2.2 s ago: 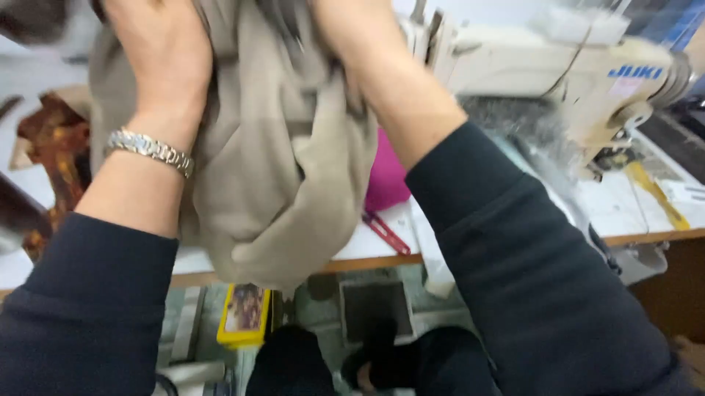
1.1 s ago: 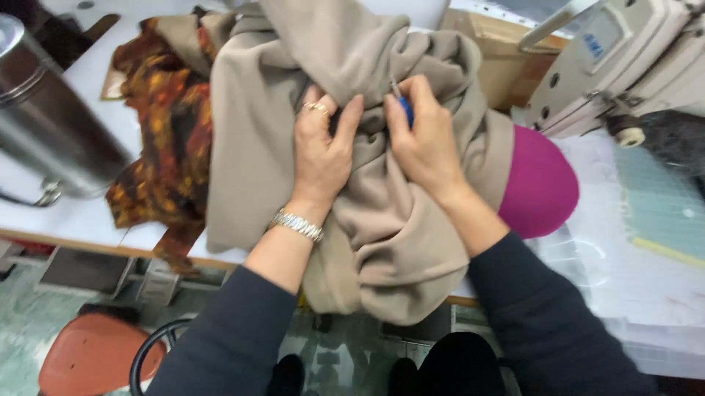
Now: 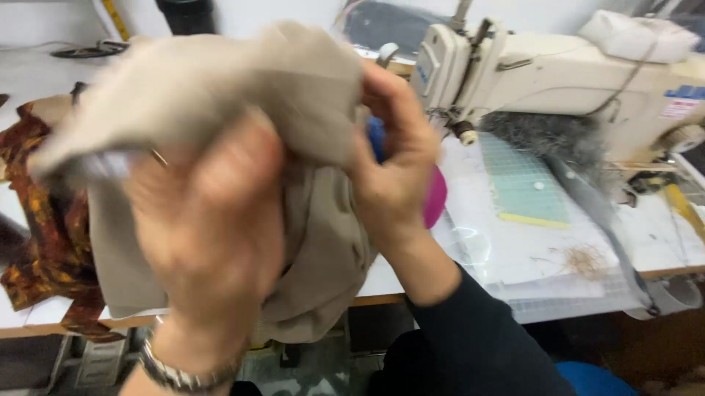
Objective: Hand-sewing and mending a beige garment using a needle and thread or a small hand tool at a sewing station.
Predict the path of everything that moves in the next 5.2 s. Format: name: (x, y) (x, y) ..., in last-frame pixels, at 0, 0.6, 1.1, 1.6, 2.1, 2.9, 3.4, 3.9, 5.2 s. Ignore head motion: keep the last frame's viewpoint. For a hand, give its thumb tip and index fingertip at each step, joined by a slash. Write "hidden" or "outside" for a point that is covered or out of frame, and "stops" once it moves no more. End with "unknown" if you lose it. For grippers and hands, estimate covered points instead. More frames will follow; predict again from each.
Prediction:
beige garment: (242, 143) (344, 207) (419, 241) (395, 237) (353, 231) (311, 220) (312, 220) (300, 227) (336, 240)
blue-handled seam ripper: (376, 137) (522, 259) (610, 319) (552, 297) (534, 293) (501, 294) (549, 340) (537, 342) (558, 377)
left hand: (258, 142)/(227, 81) (479, 269)/(467, 239) (544, 302)/(531, 267) (529, 300)/(511, 264) (512, 300)/(503, 282) (464, 316)/(462, 298) (440, 351)/(425, 295) (446, 323)/(435, 277) (495, 338)/(501, 318)
right hand: (344, 125)/(363, 75) (492, 244)/(487, 212) (559, 311)/(566, 254) (520, 290)/(525, 263) (497, 281)/(507, 273) (461, 287)/(469, 269) (503, 319)/(509, 312) (507, 340)/(494, 286) (533, 355)/(522, 315)

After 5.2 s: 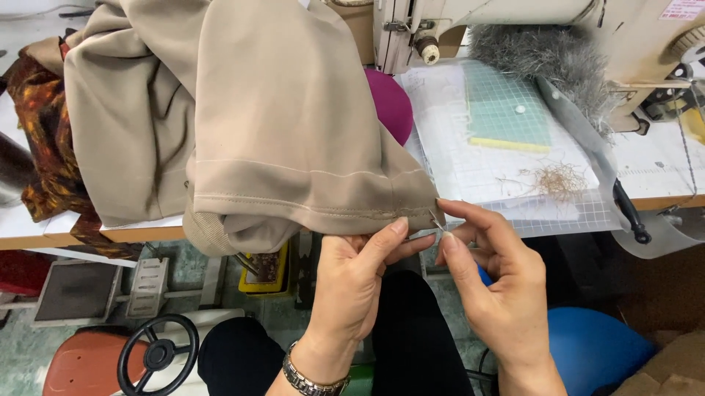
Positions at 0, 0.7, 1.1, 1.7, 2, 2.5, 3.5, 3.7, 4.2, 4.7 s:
blue-handled seam ripper: (468, 259) (465, 257) (463, 254) (465, 258) (466, 257) (466, 257) (443, 237) (442, 234) (439, 223) (464, 239)
left hand: (403, 219)/(416, 205) (404, 221)/(419, 208) (408, 221)/(417, 208) (404, 221)/(414, 209) (405, 220)/(415, 208) (406, 220)/(416, 207) (417, 219)/(419, 208) (417, 221)/(422, 215) (418, 224)/(428, 210) (392, 225)/(414, 223)
right hand: (446, 239)/(442, 205) (445, 235)/(441, 200) (445, 232)/(437, 199) (445, 237)/(439, 202) (446, 235)/(440, 203) (447, 235)/(440, 202) (447, 229)/(432, 197) (449, 224)/(428, 199) (449, 205)/(428, 214) (428, 220)/(425, 198)

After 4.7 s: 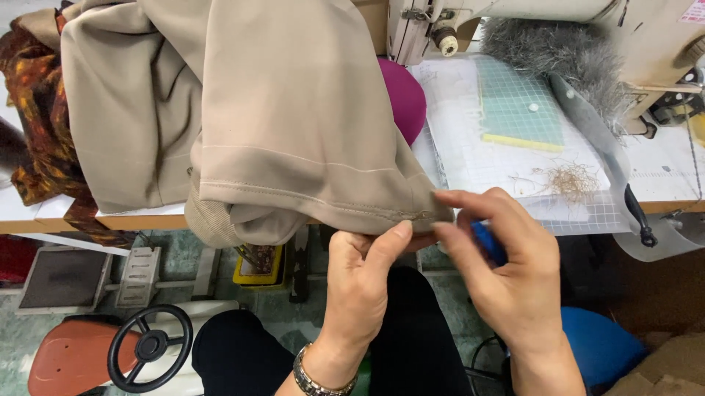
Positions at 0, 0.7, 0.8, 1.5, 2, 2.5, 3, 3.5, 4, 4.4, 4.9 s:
blue-handled seam ripper: (485, 239) (498, 225) (489, 224) (597, 147) (611, 138) (477, 219) (479, 200) (476, 178) (469, 194) (432, 191) (463, 191)
left hand: (411, 222)/(432, 220) (402, 220)/(425, 220) (405, 219)/(426, 223) (381, 197)/(399, 191) (400, 209)/(403, 198) (401, 234)/(360, 254) (390, 186)/(407, 164) (376, 163)/(365, 199) (368, 160)/(350, 202) (369, 160)/(346, 205) (364, 159)/(343, 206)
right hand: (448, 218)/(445, 195) (447, 211)/(457, 217) (448, 210)/(458, 216) (553, 148)/(560, 154) (569, 146)/(599, 163) (437, 214)/(432, 197) (448, 196)/(431, 186) (438, 171)/(420, 166) (422, 180)/(424, 179) (404, 183)/(412, 183) (420, 180)/(428, 182)

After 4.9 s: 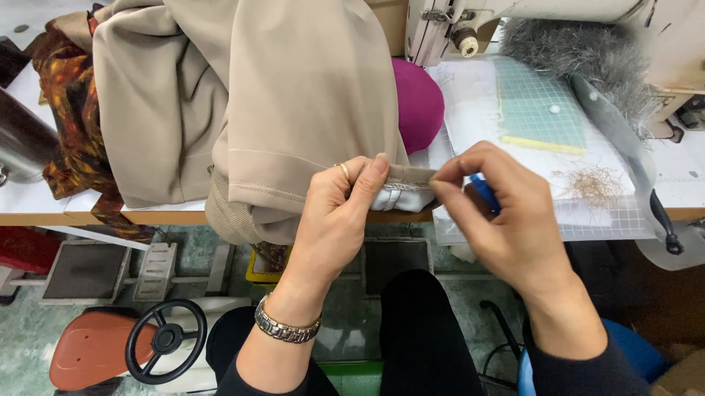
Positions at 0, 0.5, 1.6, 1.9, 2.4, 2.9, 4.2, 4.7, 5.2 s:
blue-handled seam ripper: (484, 192) (477, 190) (467, 193) (474, 194) (447, 196) (487, 182) (457, 206) (446, 221) (443, 220)
left hand: (384, 159)/(362, 204) (381, 160)/(363, 205) (418, 195)/(405, 197) (410, 199)/(407, 197) (404, 197)/(403, 201) (381, 181)/(392, 200) (389, 187)/(387, 202) stops
right hand: (440, 180)/(447, 182) (431, 182)/(437, 184) (429, 190)/(434, 193) (429, 194)/(436, 199) (415, 190)/(422, 189) (453, 173)/(461, 176) (439, 193)/(424, 183) (423, 209)/(410, 183) (422, 206)/(405, 184)

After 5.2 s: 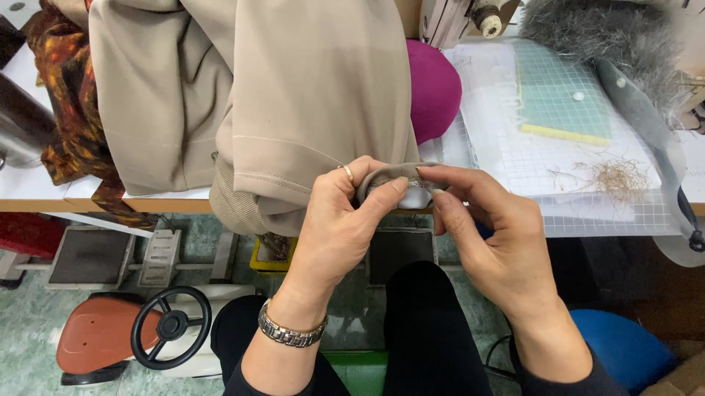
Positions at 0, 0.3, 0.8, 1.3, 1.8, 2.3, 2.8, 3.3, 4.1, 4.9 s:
blue-handled seam ripper: (463, 213) (461, 204) (458, 211) (469, 197) (458, 214) (466, 223) (486, 201) (489, 208) (494, 225) (490, 217)
left hand: (403, 180)/(403, 197) (402, 178)/(400, 198) (401, 180)/(400, 198) (392, 179)/(389, 203) (393, 179)/(393, 200) (393, 183)/(394, 202) (398, 196)/(395, 197) (396, 204)/(393, 217) (379, 205)/(399, 233) (399, 181)/(405, 211)
right hand: (440, 198)/(422, 174) (448, 190)/(424, 173) (440, 198)/(422, 174) (459, 183)/(443, 168) (435, 199)/(425, 173) (437, 200)/(426, 172) (451, 192)/(450, 181) (460, 198)/(456, 185) (464, 212)/(458, 207) (449, 201)/(462, 181)

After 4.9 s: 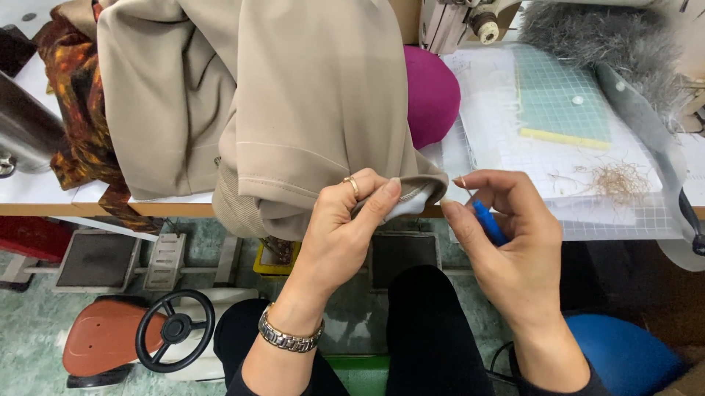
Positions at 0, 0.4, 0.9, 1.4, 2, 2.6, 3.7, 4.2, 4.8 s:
blue-handled seam ripper: (486, 220) (474, 199) (467, 176) (484, 236) (478, 242) (478, 243) (476, 244) (467, 222) (465, 220)
left hand: (395, 185)/(401, 215) (403, 192)/(408, 218) (400, 178)/(407, 213) (409, 181)/(372, 219) (410, 185)/(372, 222) (409, 187)/(370, 222) (406, 187)/(371, 225) (407, 188)/(369, 224) (403, 198)/(412, 193)
right hand: (445, 205)/(458, 185) (447, 183)/(444, 174) (462, 180)/(440, 171) (457, 220)/(438, 199) (447, 223)/(433, 202) (444, 227)/(430, 204) (443, 228)/(432, 206) (458, 206)/(442, 196) (463, 201)/(439, 193)

